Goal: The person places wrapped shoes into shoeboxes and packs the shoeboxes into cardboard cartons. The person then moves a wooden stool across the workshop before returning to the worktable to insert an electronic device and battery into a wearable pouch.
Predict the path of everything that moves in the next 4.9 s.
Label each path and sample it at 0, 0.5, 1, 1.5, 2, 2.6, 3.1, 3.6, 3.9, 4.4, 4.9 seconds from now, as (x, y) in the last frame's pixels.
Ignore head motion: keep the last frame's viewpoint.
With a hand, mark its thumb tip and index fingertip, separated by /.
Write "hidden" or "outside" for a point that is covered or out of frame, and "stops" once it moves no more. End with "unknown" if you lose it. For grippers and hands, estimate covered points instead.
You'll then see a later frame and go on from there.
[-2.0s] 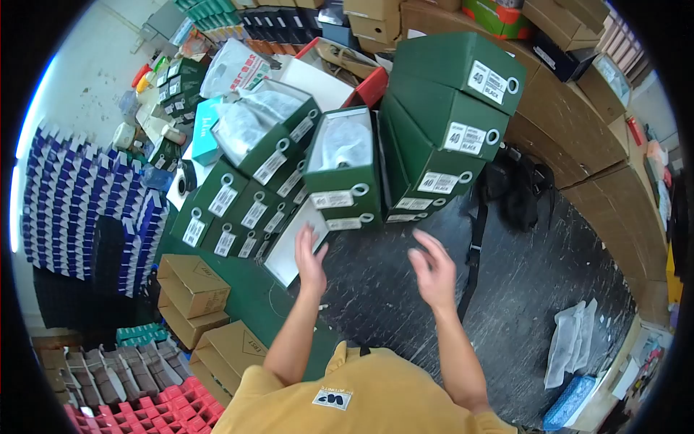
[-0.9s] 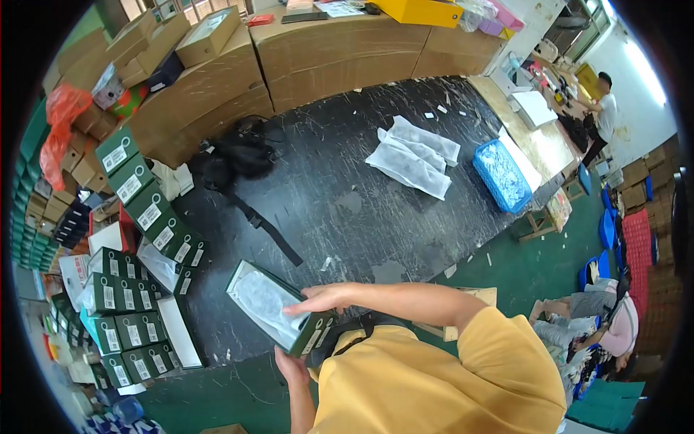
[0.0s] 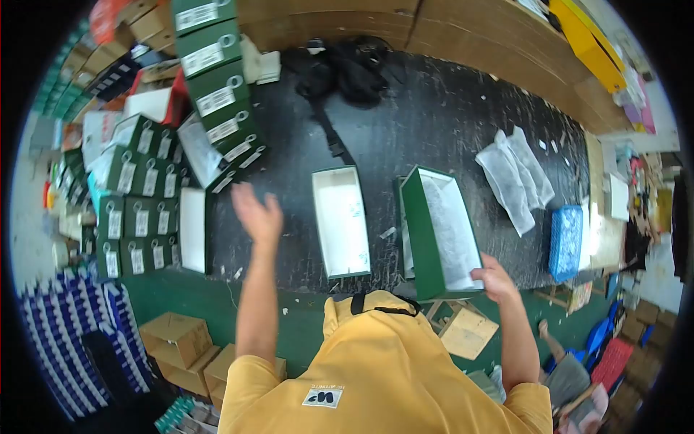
green shoebox: (439, 232) (472, 227) (464, 220) (476, 220) stops
green shoebox: (340, 221) (340, 221) (340, 221) (396, 210) stops
green shoebox: (206, 154) (233, 211) (278, 234) (346, 208) stops
shoe in white wrapper: (504, 187) (504, 187) (504, 187) (500, 193) (507, 225) (426, 264) (484, 227) (475, 214) stops
shoe in white wrapper: (519, 174) (519, 174) (519, 174) (519, 174) (519, 174) (519, 174) (519, 174) (519, 174) (519, 174) (512, 186) (363, 265)
shoe in white wrapper: (449, 228) (472, 226) (460, 218) (468, 224) (482, 227) (500, 232) hidden hidden hidden hidden hidden
shoe in white wrapper: (201, 150) (233, 206) (280, 231) (353, 200) (355, 206) stops
small white sachet: hidden hidden hidden hidden hidden hidden hidden (476, 223) (488, 212) (443, 222) (406, 251)
left hand: (269, 196)/(246, 183) (269, 237)/(263, 241) (323, 256)/(310, 243) (394, 238)/(378, 222) (503, 232)/(494, 230) (424, 264)/(430, 253) (486, 244)/(471, 231) (480, 249)/(482, 227) (493, 249)/(491, 226) (490, 246)/(478, 234) (370, 281)/(358, 269)
right hand: (470, 278)/(463, 256) (483, 256)/(490, 240) (479, 245)/(484, 235) (506, 209)/(515, 189) (519, 256)/(513, 242) (515, 256)/(503, 234) (500, 237)/(503, 220) (507, 216)/(506, 203) (518, 209)/(519, 205) (517, 203)/(523, 184) (426, 250)/(434, 239)

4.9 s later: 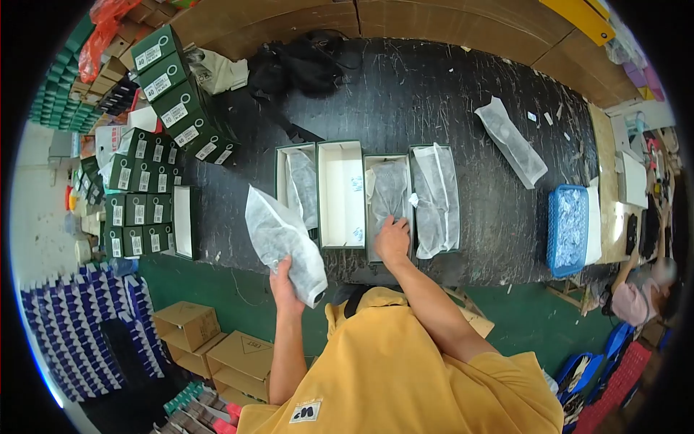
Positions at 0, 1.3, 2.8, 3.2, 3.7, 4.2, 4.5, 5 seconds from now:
green shoebox: (297, 190) (297, 190) (297, 190) (297, 190) (297, 190) (297, 190) (295, 191) (282, 197)
shoe in white wrapper: (285, 243) (389, 196) (388, 203) stops
shoe in white wrapper: (512, 142) (512, 142) (234, 240) (349, 212) (363, 221) (340, 190) (345, 196) (329, 196)
shoe in white wrapper: (301, 188) (301, 188) (301, 188) (298, 183) (297, 188) (299, 187) (299, 190) (286, 187)
left hand: (289, 257)/(288, 248) (397, 243)/(400, 206) (225, 243)/(235, 234) (312, 205)/(289, 196) (303, 203)/(298, 199) (303, 218)/(287, 197) (308, 230)/(295, 205) (306, 223)/(297, 205)
right hand: (380, 234)/(389, 222) (414, 199)/(414, 192) (237, 263)/(253, 230) (316, 259)/(339, 234) (352, 261)/(368, 240) (333, 242)/(337, 217) (387, 229)/(400, 217) (412, 229)/(416, 226)

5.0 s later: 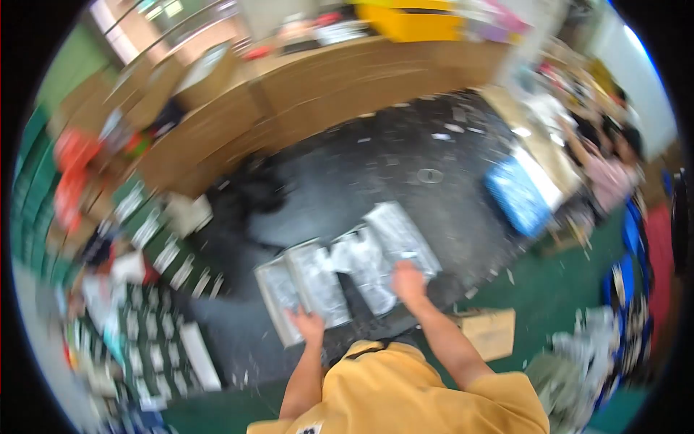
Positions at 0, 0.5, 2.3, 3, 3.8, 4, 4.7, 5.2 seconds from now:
green shoebox: (401, 241) (399, 239) (398, 259) stops
green shoebox: (367, 269) (371, 268) (370, 288) (362, 283) (358, 311) stops
green shoebox: (319, 284) (294, 302) stops
green shoebox: (282, 301) (264, 324) stops
green shoebox lid: (201, 356) (201, 356) (209, 316) (430, 288) (359, 303) (359, 307) stops
shoe in white wrapper: (402, 237) (399, 234) (399, 256) (399, 256) (399, 256) (399, 256) (399, 256) hidden
shoe in white wrapper: (365, 267) (370, 265) (367, 284) (359, 280) hidden hidden hidden hidden
shoe in white wrapper: (320, 282) (291, 302) (297, 309) stops
shoe in white wrapper: (282, 292) (261, 318) stops
left hand: (311, 314)/(297, 303) (292, 332)/(278, 320) (237, 343)/(230, 342) (355, 300)/(336, 285) (333, 269)/(330, 268) (334, 269)/(334, 265) (381, 210)/(370, 214) (370, 223)/(361, 215)
right hand: (395, 274)/(397, 270) (388, 263)/(393, 261) (319, 328)/(318, 298) (406, 333)/(435, 304) (352, 337)/(366, 305) (355, 342)/(371, 311) (406, 297)/(420, 264) (401, 268)/(417, 239)

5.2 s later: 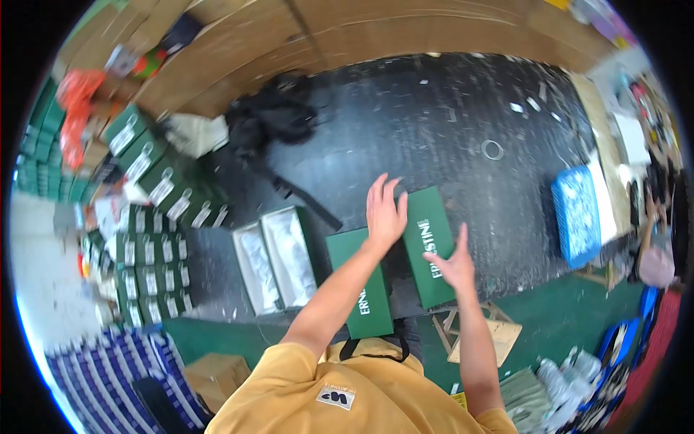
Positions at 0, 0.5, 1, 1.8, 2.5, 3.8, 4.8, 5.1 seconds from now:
green shoebox: (428, 252) (411, 280) (230, 298) (224, 341) outside outside (258, 407) (258, 407)
green shoebox: (360, 285) (355, 285) (197, 315) (230, 374) outside outside outside outside
green shoebox lid: (360, 282) (368, 279) (208, 303) (230, 359) outside outside outside outside
green shoebox lid: (429, 245) (418, 276) (228, 292) (207, 348) outside outside hidden hidden
left hand: (404, 196)/(395, 181) (350, 318)/(324, 288) (194, 338)/(187, 318) (225, 385)/(223, 374) outside outside outside outside
right hand: (424, 259)/(455, 229) (414, 288)/(421, 273) (234, 316)/(246, 292) (206, 352)/(220, 344) outside outside outside outside

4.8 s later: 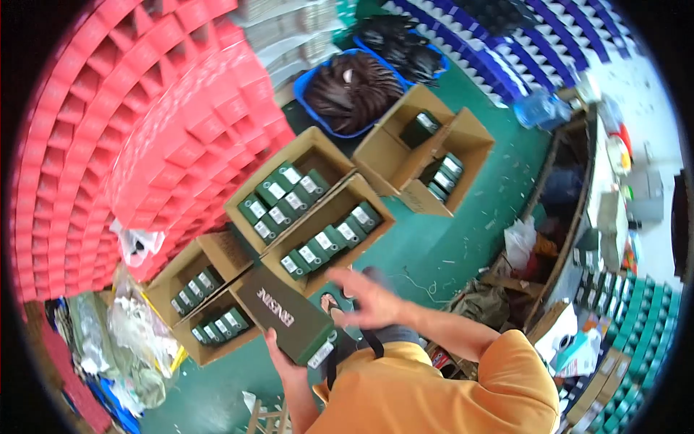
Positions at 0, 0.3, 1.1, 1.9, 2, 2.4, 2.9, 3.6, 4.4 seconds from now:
green shoebox: (286, 316) (361, 257) (481, 125) (457, 157) (457, 157) (457, 157) (457, 157) hidden hidden
green shoebox lid: (280, 309) (360, 246) (478, 127) hidden hidden hidden hidden hidden hidden
left hand: (269, 330)/(277, 315) (346, 259)/(354, 250) (404, 247)/(390, 250) (407, 274)/(395, 275) (397, 288)/(385, 288) (337, 356)/(334, 353) (328, 355)/(326, 351) (336, 333)/(335, 332) (443, 387)/(444, 377)
right hand: (342, 321)/(332, 276) (402, 304)/(390, 267) (486, 138)/(494, 119) (469, 193)/(467, 178) (463, 207)/(462, 193) (463, 264)/(454, 261) (448, 285)/(440, 283) (462, 377)/(465, 373) outside

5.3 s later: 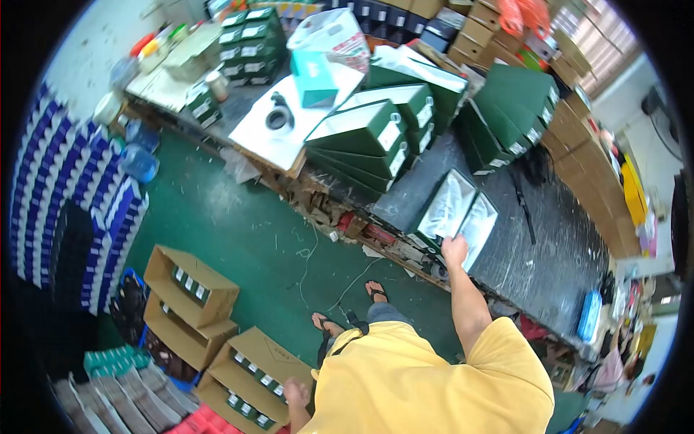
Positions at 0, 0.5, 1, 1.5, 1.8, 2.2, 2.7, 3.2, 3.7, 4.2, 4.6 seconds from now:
green shoebox: (475, 231) (471, 226) (469, 221) (455, 205) (454, 207) (454, 207) (454, 207) (454, 207) (454, 207) (454, 207) hidden
green shoebox: (445, 210) (441, 209) (434, 202) (421, 184) (424, 187) (424, 187) (424, 187) (424, 187) (424, 187) (424, 187) hidden
shoe in white wrapper: (476, 230) (472, 225) (470, 220) (457, 204) (455, 207) (455, 207) (455, 207) (455, 207) (455, 207) (455, 207) hidden
shoe in white wrapper: (447, 210) (439, 210) (439, 203) (424, 186) (425, 187) (425, 187) (425, 187) (425, 187) (425, 187) hidden hidden
left hand: (294, 380)/(296, 379) (311, 303)/(304, 299) (285, 333)/(283, 333) (238, 287)/(238, 285) (295, 229)/(298, 192) (588, 423)/(591, 425) (524, 338)/(517, 347) (489, 275)/(486, 280) (396, 239)/(395, 232) (262, 194)/(264, 193) (201, 128)/(206, 130)
right hand: (450, 237)/(454, 239) (448, 235)/(454, 235) (441, 225)/(445, 225) (417, 228)/(430, 219) (391, 323)/(395, 321) (401, 332)/(405, 332) (477, 312)/(469, 301) (498, 278)/(480, 268) (442, 252)/(430, 252) (313, 197)/(310, 193) (212, 106)/(210, 118)

